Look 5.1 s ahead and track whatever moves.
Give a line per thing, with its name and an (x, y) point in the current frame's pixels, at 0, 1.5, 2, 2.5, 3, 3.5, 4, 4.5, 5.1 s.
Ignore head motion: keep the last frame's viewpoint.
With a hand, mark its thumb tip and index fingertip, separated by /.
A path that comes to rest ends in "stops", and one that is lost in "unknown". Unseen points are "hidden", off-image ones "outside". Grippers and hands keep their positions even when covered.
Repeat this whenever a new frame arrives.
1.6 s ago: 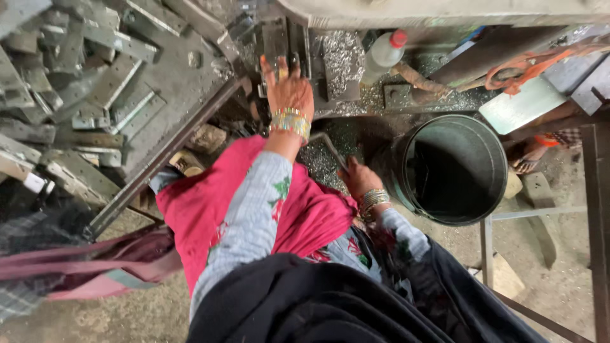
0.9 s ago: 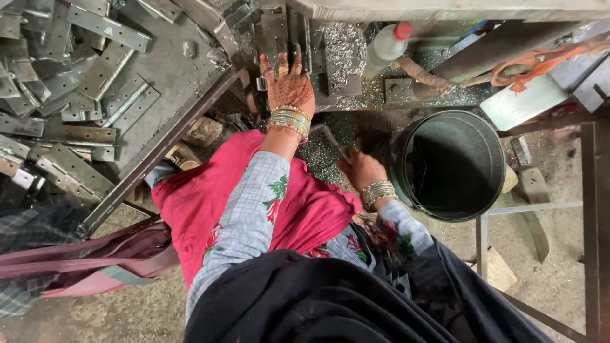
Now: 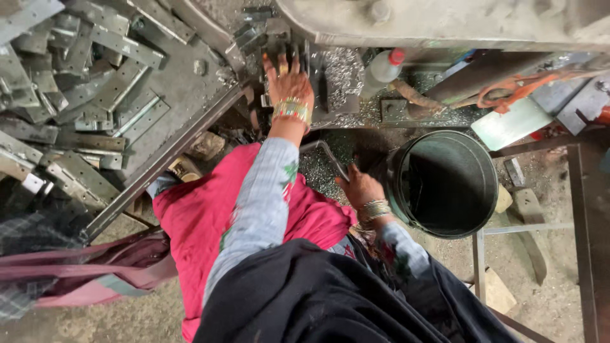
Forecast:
bent metal lever handle: (333, 160) (333, 160) (331, 166) (334, 163) (336, 162) (332, 163) (329, 162) (327, 154) (321, 147)
steel hinge: hidden (309, 85) (303, 89) (306, 77) (308, 65) (301, 55) (299, 53) hidden hidden
left hand: (303, 86)/(301, 81) (311, 116)/(306, 111) (307, 119)/(301, 116) (310, 106)/(306, 104) (312, 95)/(307, 91) (307, 80)/(304, 79) (306, 77)/(301, 69) (257, 130)/(254, 115) (100, 183)/(86, 188)
right hand: (337, 177)/(350, 173) (334, 178)/(348, 178) (332, 181)/(343, 182) (335, 180)/(346, 178) (336, 179)/(346, 177) (335, 179)/(348, 176) (331, 183)/(341, 182) (342, 157)/(351, 151) (348, 145)/(348, 143)

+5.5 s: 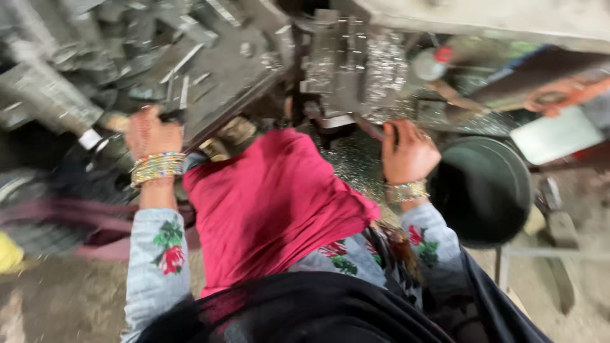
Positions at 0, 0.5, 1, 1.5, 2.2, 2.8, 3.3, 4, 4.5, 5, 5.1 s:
bent metal lever handle: (370, 128) (373, 133) (362, 149) (366, 152) (360, 151) (359, 158) (360, 156) (370, 134) (370, 133) (362, 152) (361, 157)
steel hinge: (175, 101) (338, 78) (345, 76) (348, 71) (344, 62) (342, 52) (344, 45) hidden hidden hidden hidden
steel hinge: hidden hidden hidden hidden hidden hidden hidden (349, 94) (346, 82) (346, 70) (345, 72)
left hand: (174, 120)/(171, 113) (348, 110)/(342, 103) (349, 103)/(343, 97) (349, 105)/(344, 99) (346, 91)/(342, 86) (347, 75)/(339, 72) (347, 66)/(344, 56) (350, 112)/(350, 100) (350, 97)/(344, 90) stops
right hand: (388, 124)/(393, 126) (378, 152)/(389, 140) (358, 164)/(370, 166) (360, 166)/(371, 165) (365, 174)/(378, 168) (362, 172)/(375, 168) (362, 175)/(374, 173) (379, 134)/(390, 131) (379, 139)/(391, 135) (370, 173)/(383, 163) (367, 178)/(377, 171)

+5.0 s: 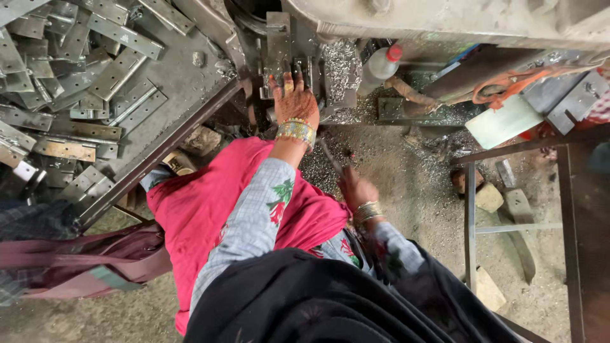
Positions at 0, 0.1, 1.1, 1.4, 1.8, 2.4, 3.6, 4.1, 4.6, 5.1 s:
bent metal lever handle: (330, 156) (330, 161) (330, 165) (332, 154) (331, 165) (322, 164) (316, 137) (316, 140) (318, 137) hidden
steel hinge: (305, 77) (304, 80) (302, 81) (303, 66) (303, 69) (291, 54) hidden hidden hidden hidden
steel hinge: hidden hidden hidden hidden hidden hidden (61, 150) (145, 138) (136, 131) (329, 109)
left hand: (308, 99)/(304, 91) (309, 100)/(305, 94) (307, 105)/(300, 99) (308, 98)/(303, 95) (307, 102)/(303, 104) (302, 88)/(301, 81) (101, 160)/(65, 158) (143, 152)/(141, 143) (135, 135)/(125, 129) (319, 132)/(314, 105)
right hand: (339, 177)/(351, 166) (337, 181)/(347, 173) (333, 185)/(342, 180) (339, 179)/(350, 174) (334, 182)/(344, 173) (329, 182)/(335, 175) (335, 134)/(340, 135) (331, 137)/(341, 136) (333, 136)/(344, 135) (332, 150)/(344, 116)

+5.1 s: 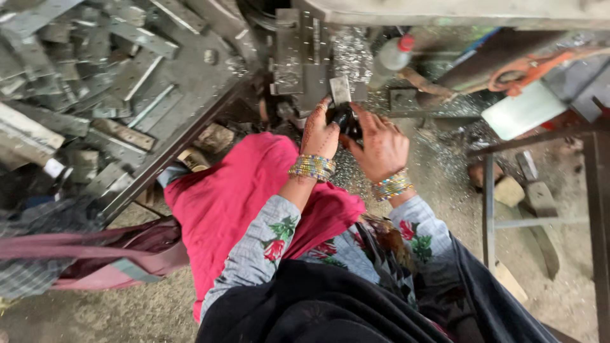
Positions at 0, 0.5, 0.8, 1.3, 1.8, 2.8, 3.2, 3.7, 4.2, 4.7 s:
bent metal lever handle: hidden hidden hidden hidden (350, 129) (345, 155) (345, 157) (342, 161) (344, 161) (348, 159)
steel hinge: (340, 97) (350, 123) (354, 110) (345, 125) (323, 95) (318, 81) (317, 79) (314, 73) (318, 60) (315, 52)
left hand: (331, 122)/(326, 95) (337, 131)/(342, 116) (335, 129)/(329, 110) (328, 129)/(320, 112) (312, 103)/(303, 83) (324, 107)/(318, 101) (319, 111)/(314, 106) (321, 99)/(314, 95) (324, 90)/(319, 84) (319, 76)/(313, 73)
right hand: (343, 138)/(355, 104) (352, 138)/(356, 104) (345, 143)/(362, 95) (359, 141)/(367, 100) (358, 135)/(367, 116) (355, 177)/(365, 170) (347, 181)/(357, 173) (349, 177)/(359, 173) (349, 179)/(360, 170) (352, 175)/(365, 171)

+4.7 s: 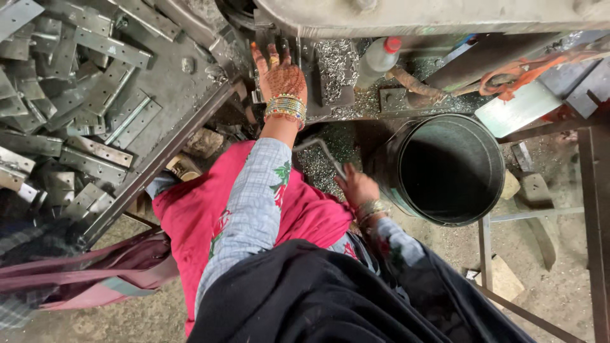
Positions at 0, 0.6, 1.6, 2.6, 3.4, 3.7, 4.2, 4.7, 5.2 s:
bent metal lever handle: (332, 159) (331, 159) (335, 143) (335, 158) (330, 152) (332, 159) (329, 156) (326, 155) (312, 140)
steel hinge: hidden hidden (303, 68) (302, 78) (295, 63) (296, 63) (289, 47) hidden hidden
left hand: (297, 77)/(291, 73) (303, 67)/(298, 60) (324, 90)/(319, 85) (303, 104)/(298, 96) (299, 99)/(296, 95) (303, 91)/(298, 84) (296, 72)/(290, 68) (243, 131)/(237, 109) (90, 193)/(88, 182)
right hand: (336, 176)/(349, 171) (334, 177)/(341, 172) (334, 152)/(346, 146) (337, 179)/(347, 176) (337, 176)/(349, 169) (333, 178)/(343, 174) (333, 175)/(344, 171) (334, 173)/(343, 167) (333, 133)/(337, 132)

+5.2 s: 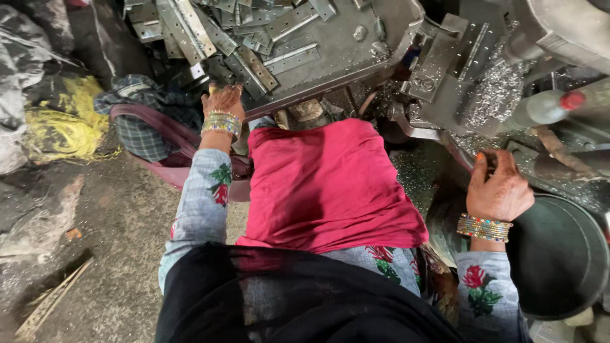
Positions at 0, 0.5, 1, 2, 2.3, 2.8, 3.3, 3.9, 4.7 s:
bent metal lever handle: (456, 152) (462, 152) (468, 151) (451, 173) (436, 184) (432, 182) (439, 179) (437, 185) (436, 178)
steel hinge: (219, 74) (227, 70) (298, 66) (451, 102) (462, 98) (458, 90) (469, 79) (474, 80) (472, 66)
left hand: (235, 94)/(237, 85) (230, 85)/(229, 71) (294, 72)/(295, 61) (450, 125)/(445, 114) (447, 126)/(443, 118) (444, 122)/(438, 113) (454, 107)/(454, 98) (455, 109)/(455, 100) (456, 94)/(452, 88)
right hand: (482, 156)/(487, 157) (486, 156)/(492, 158) (488, 156)/(497, 158) (454, 191)/(467, 192) (429, 206)/(440, 208) (423, 202)/(433, 203) (431, 197)/(444, 196) (425, 200)/(434, 202) (430, 198)/(445, 197)

